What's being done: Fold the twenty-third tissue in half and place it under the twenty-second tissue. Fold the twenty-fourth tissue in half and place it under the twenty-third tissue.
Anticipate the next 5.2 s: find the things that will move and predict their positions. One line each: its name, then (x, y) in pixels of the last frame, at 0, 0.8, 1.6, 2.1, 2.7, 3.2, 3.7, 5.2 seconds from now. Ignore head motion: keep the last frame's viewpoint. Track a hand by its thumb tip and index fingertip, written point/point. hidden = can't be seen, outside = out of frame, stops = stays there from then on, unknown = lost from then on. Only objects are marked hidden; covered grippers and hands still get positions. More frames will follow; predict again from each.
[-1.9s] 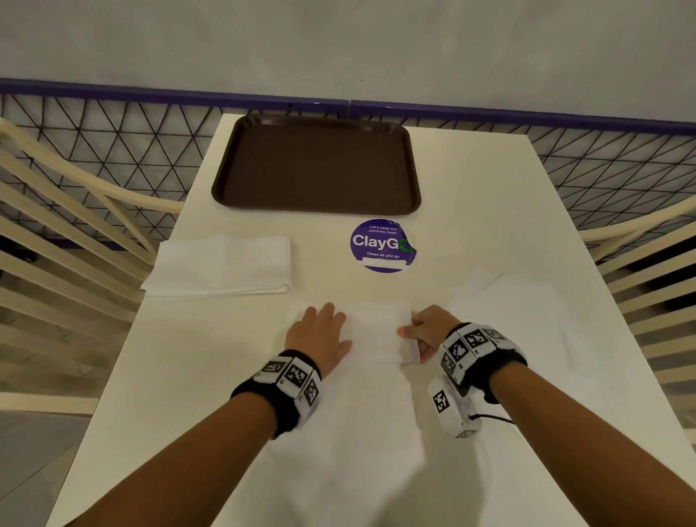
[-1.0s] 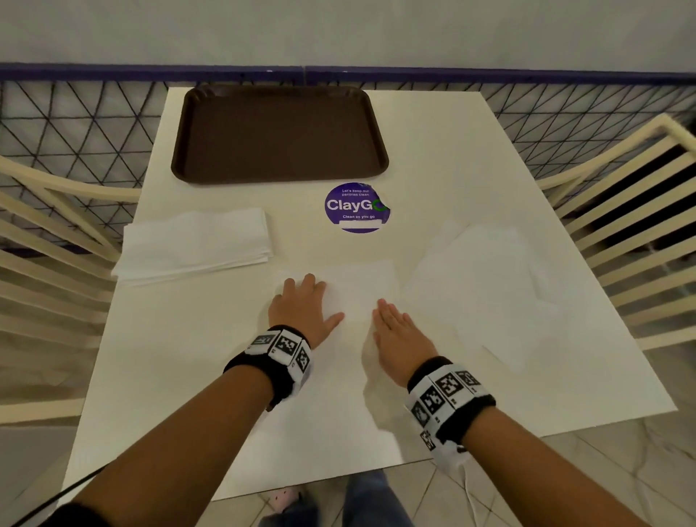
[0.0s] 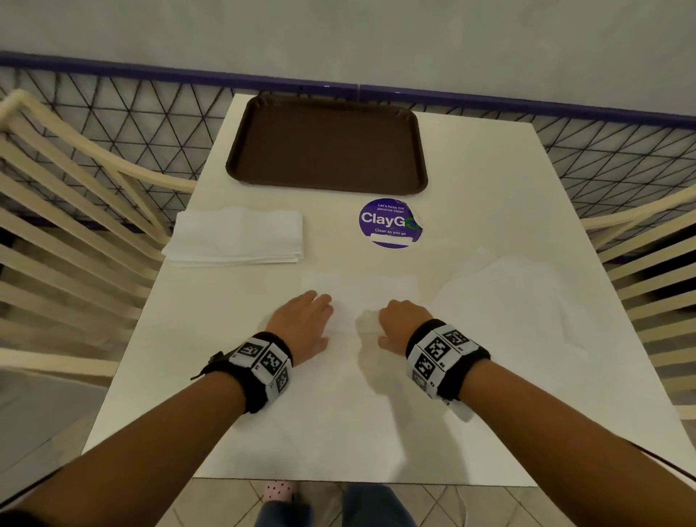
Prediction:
white paper tissue: (359, 303) (353, 272) (252, 238) (249, 238) (237, 235) stops
white paper tissue: hidden hidden hidden hidden (502, 327) (513, 319) (513, 327) (360, 296)
left hand: (330, 329)/(330, 302) (322, 270)/(341, 258) (190, 239)/(212, 221) (229, 261)/(223, 248) (402, 300)/(402, 307) (464, 321)/(470, 309) (476, 360)/(493, 328) (333, 332)/(341, 333)
right hand: (381, 331)/(388, 319) (385, 276)/(379, 274) (285, 245)/(263, 219) (316, 260)/(322, 234) (485, 345)/(503, 322) (508, 330)/(505, 319) (520, 316)/(517, 320) (414, 331)/(401, 332)

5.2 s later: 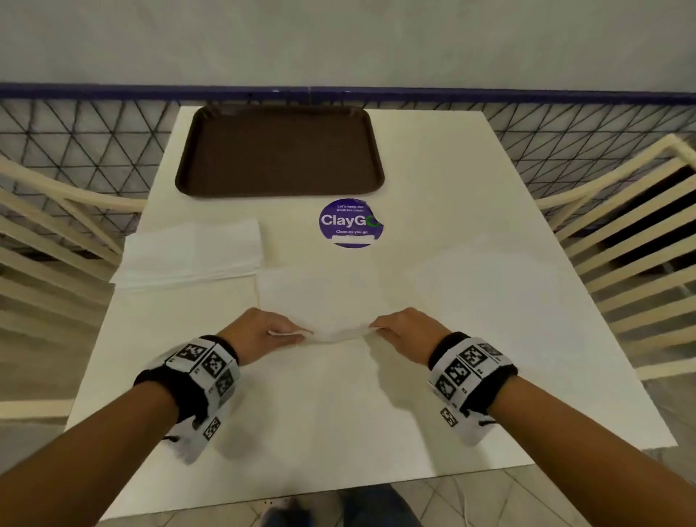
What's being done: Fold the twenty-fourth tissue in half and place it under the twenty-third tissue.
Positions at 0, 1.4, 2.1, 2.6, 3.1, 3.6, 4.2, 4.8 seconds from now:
white paper tissue: (323, 301) (309, 315) (316, 313) (313, 310) (318, 312) (311, 310) stops
left hand: (299, 341)/(308, 341) (258, 306)/(238, 325) (309, 319)/(293, 297) (309, 321)/(292, 294) (312, 328)/(306, 295) (268, 385)/(268, 366) (288, 341)/(306, 304) (289, 349)/(291, 332)
right hand: (382, 329)/(370, 331) (347, 292)/(370, 297) (348, 293)/(368, 294) (314, 351)/(321, 356) (350, 351)/(344, 322) (349, 339)/(352, 334) (328, 332)/(329, 324) (327, 332)/(324, 319)

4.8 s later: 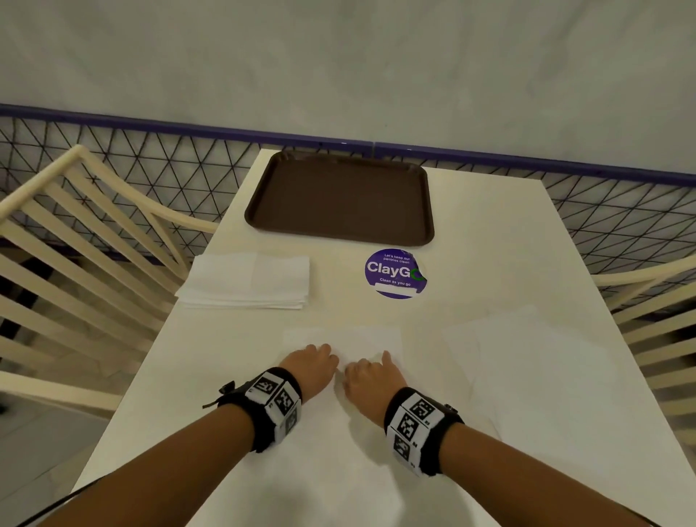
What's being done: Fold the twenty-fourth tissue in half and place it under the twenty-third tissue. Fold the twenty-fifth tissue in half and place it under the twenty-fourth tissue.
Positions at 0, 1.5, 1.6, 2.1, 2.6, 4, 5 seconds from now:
white paper tissue: (344, 348) (266, 288) (261, 285) (250, 278) stops
white paper tissue: hidden hidden hidden (524, 378) (530, 384) (532, 393) (344, 361)
left hand: (318, 389)/(323, 372) (218, 300)/(227, 279) (226, 298)/(228, 275) (380, 333)/(373, 334) (451, 383)/(465, 369) (531, 379)/(542, 364) (297, 357)/(303, 351)
right hand: (358, 380)/(356, 365) (285, 304)/(280, 282) (295, 300)/(297, 278) (492, 411)/(522, 395) (517, 412)/(518, 413) (537, 382)/(538, 393) (384, 378)/(390, 378)

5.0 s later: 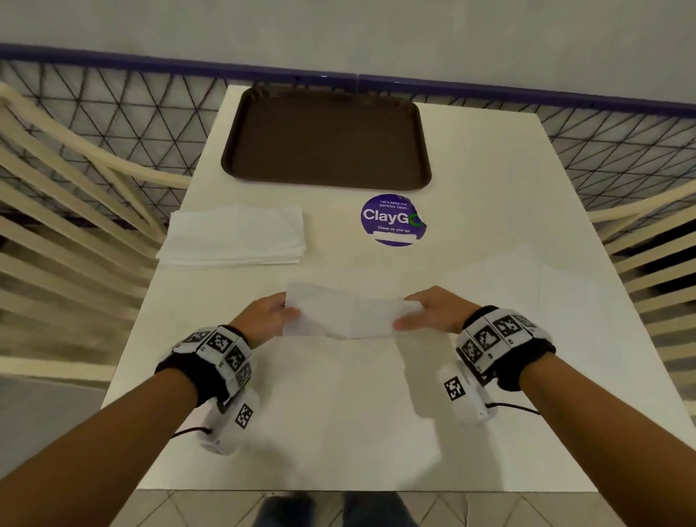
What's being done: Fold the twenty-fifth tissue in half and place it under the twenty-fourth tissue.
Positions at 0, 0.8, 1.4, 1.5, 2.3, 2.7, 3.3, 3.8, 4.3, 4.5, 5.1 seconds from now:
white paper tissue: (350, 313) (337, 307) (337, 306) (339, 306) (339, 307) (339, 303) (339, 296) (334, 295) (315, 301) stops
left hand: (301, 313)/(306, 306) (285, 299)/(274, 316) (289, 299)/(268, 285) (290, 293)/(279, 267) (342, 314)/(334, 283) (331, 317)/(324, 279) (328, 314)/(312, 274) (359, 353)/(362, 317) (273, 397)/(279, 371) (254, 389)/(264, 366) (265, 355)/(280, 328)
right hand: (392, 326)/(397, 326) (374, 290)/(391, 296) (377, 290)/(400, 294) (376, 290)/(401, 293) (384, 311)/(391, 304) (384, 299)/(393, 291) (343, 344)/(338, 316) (374, 337)/(363, 315) (362, 333)/(347, 309) (359, 337)/(352, 318) (339, 332)/(340, 308)

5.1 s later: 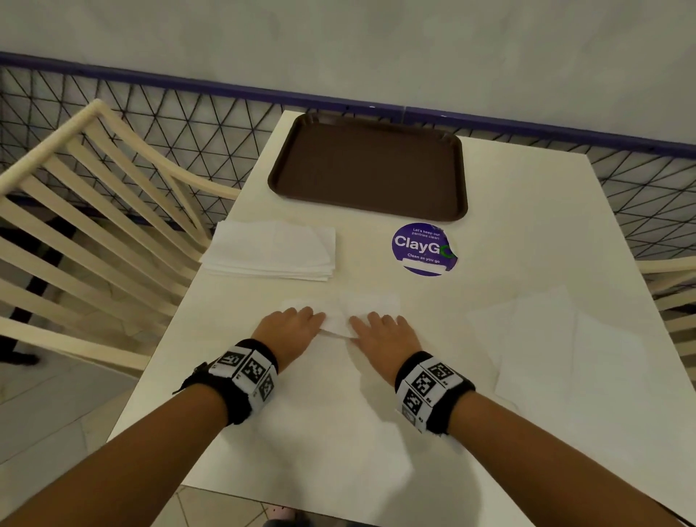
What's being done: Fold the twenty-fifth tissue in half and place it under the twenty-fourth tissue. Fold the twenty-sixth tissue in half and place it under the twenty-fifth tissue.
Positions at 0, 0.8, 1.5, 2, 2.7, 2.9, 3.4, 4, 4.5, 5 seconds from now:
white paper tissue: (341, 315) (289, 217) (287, 252) (266, 245) stops
white paper tissue: hidden hidden hidden (559, 386) (554, 358) (558, 363) (556, 357) (471, 325) (406, 349) (410, 342)
left hand: (284, 367)/(302, 342) (202, 242)/(221, 222) (280, 270)/(279, 266) (421, 346)/(417, 347) (456, 392)/(488, 387) (456, 383)/(488, 384) (544, 365)/(554, 365) (424, 315)/(423, 322) (373, 330)/(358, 337) (362, 332)/(353, 338)
right hand: (357, 354)/(361, 330) (326, 217)/(303, 186) (411, 302)/(425, 273) (512, 426)/(537, 388) (540, 393)/(532, 402) (544, 394)/(536, 407) (559, 393)/(559, 373) (486, 363)/(477, 346) (446, 360)/(448, 364) (463, 357)/(459, 351)

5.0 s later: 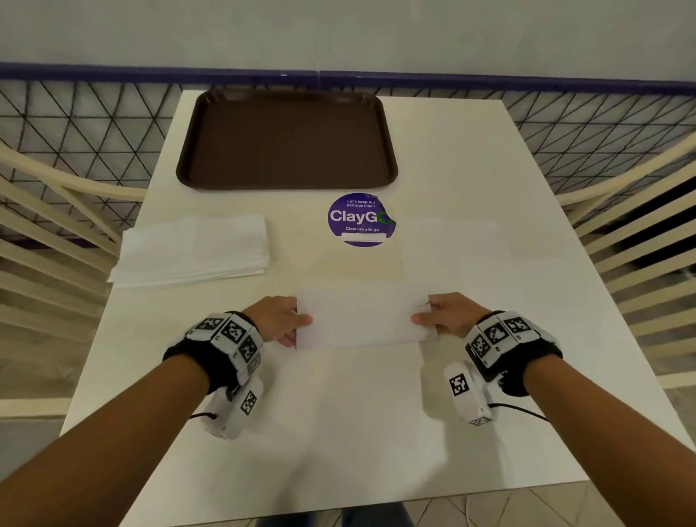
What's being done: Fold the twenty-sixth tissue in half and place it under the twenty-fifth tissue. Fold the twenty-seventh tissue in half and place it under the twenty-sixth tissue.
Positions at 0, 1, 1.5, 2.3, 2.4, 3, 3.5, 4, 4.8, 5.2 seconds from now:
white paper tissue: (361, 317) (365, 311) (370, 311) (359, 314) (359, 314) (355, 313) (356, 310) (359, 286) (169, 204) (188, 248)
left hand: (310, 318)/(302, 327) (315, 296)/(295, 309) (354, 314)/(345, 295) (348, 329)/(333, 301) (341, 328)/(341, 298) (304, 373)/(295, 364) (332, 340)/(353, 304) (321, 293)/(339, 277) (107, 227)/(139, 193) (121, 303)/(155, 263)
right hand: (415, 320)/(411, 314) (410, 311)/(424, 316) (411, 310)/(425, 316) (400, 354)/(398, 324) (401, 354)/(396, 325) (389, 340)/(400, 334) (376, 337)/(378, 318) (413, 334)/(406, 323) (238, 206)/(207, 189) (268, 299)/(241, 281)

